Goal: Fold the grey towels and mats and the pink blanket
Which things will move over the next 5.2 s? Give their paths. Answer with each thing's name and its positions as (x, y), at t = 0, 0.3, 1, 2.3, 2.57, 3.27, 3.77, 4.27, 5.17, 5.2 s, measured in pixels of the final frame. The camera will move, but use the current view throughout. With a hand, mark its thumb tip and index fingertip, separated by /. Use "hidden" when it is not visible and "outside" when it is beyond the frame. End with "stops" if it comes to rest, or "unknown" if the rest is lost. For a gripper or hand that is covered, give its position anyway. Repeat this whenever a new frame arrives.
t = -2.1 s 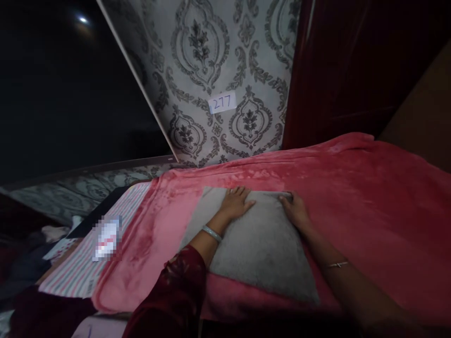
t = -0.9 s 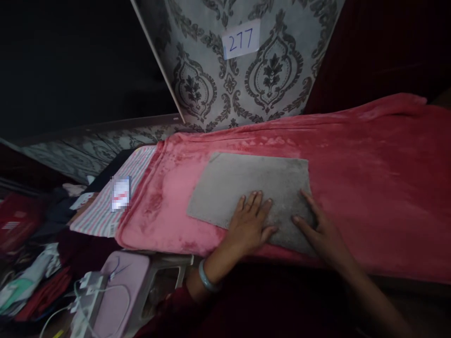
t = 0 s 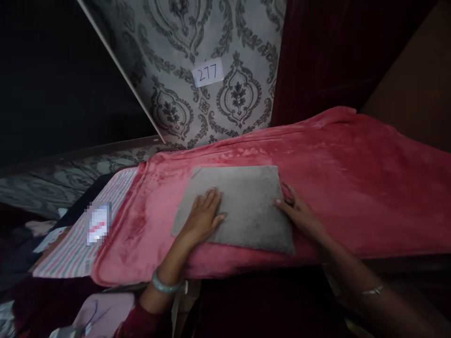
left hand: (221, 213)/(220, 194) (241, 205)/(240, 187) (215, 178)/(211, 170) (206, 167)/(205, 164) (206, 166)/(199, 160) (273, 215)/(266, 191) (271, 214)/(267, 194) (223, 215)/(216, 198) (244, 227)/(237, 207) (236, 225)/(229, 206)
right hand: (276, 199)/(278, 183) (269, 173)/(273, 163) (263, 177)/(271, 166) (268, 174)/(265, 176) (269, 173)/(266, 176) (266, 176)/(267, 174) (272, 199)/(278, 181) (275, 201)/(279, 183) (278, 210)/(282, 188) (278, 210)/(282, 188)

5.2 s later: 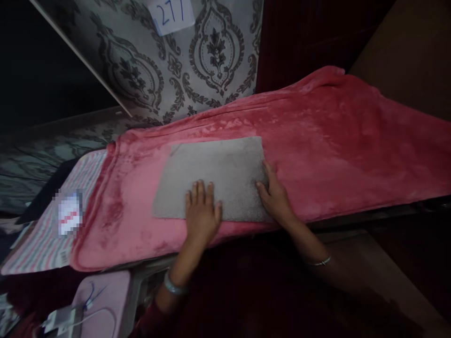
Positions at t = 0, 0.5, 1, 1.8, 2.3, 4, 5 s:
folded grey towel: (215, 177) (213, 178) (210, 180) (210, 175) (214, 181) (230, 180) (220, 168)
left hand: (217, 202)/(210, 184) (158, 193)/(151, 185) (166, 166)/(169, 166) (161, 172)/(158, 161) (167, 171)/(163, 166) (172, 171)/(175, 170) (205, 142)/(212, 138)
right hand: (257, 183)/(262, 160) (256, 180)/(262, 162) (249, 167)/(257, 147) (249, 146)/(255, 122) (247, 151)/(247, 154) (303, 170)/(305, 164) (256, 163)/(261, 154)

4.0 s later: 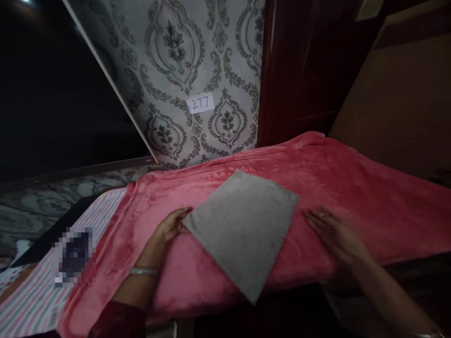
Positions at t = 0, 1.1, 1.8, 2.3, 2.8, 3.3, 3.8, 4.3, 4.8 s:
folded grey towel: (245, 223) (236, 212) (261, 200) (369, 218) hidden hidden hidden hidden hidden
left hand: (191, 212)/(193, 210) (223, 187)/(227, 183) unknown
right hand: (314, 218)/(315, 211) (271, 209)/(272, 200) (296, 212)/(296, 195) outside unknown

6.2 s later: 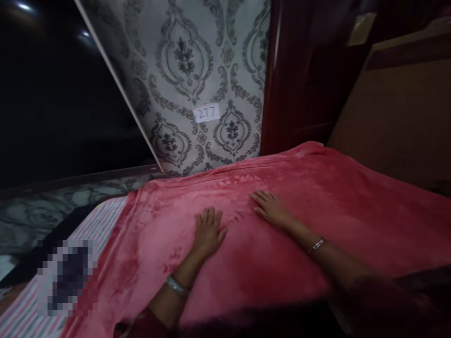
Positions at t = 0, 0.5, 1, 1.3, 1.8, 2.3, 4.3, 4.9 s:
pink fleece blanket: (271, 230) (271, 230) (271, 230) (271, 230) (237, 205) (238, 199) (225, 217) (235, 230)
left hand: (223, 229)/(220, 213) (191, 227)/(183, 218) (142, 226)/(136, 223) (157, 201)/(151, 196) (151, 190)/(149, 185) (151, 189)/(150, 186) (88, 334)/(87, 321) outside
right hand: (253, 209)/(249, 197) (256, 213)/(250, 201) (254, 213)/(249, 202) (243, 187)/(239, 184) (221, 172)/(221, 169) (221, 173)/(219, 168) unknown

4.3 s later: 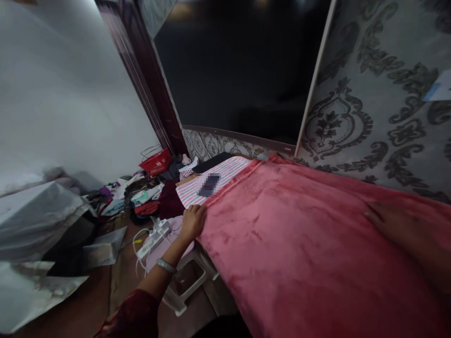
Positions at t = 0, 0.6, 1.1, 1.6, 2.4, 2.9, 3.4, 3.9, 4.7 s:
pink fleece blanket: (352, 258) (371, 297) (383, 311) (400, 304) (425, 293) (425, 293) outside outside (445, 290)
left hand: (206, 214)/(207, 207) (199, 222)/(201, 223) (203, 213)/(197, 218) unknown

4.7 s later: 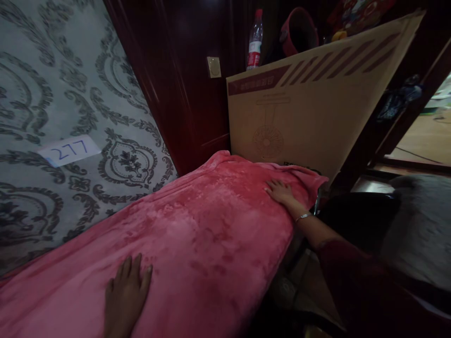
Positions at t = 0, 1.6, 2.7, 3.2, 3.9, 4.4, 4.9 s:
pink fleece blanket: (173, 244) (170, 253) (187, 259) stops
left hand: (143, 270)/(138, 257) (145, 266)/(139, 256) (158, 277)/(155, 259) outside (134, 283)/(130, 268) outside/(2, 337) unknown
right hand: (265, 188)/(265, 181) (298, 185)/(315, 175) (235, 217)/(231, 205) unknown

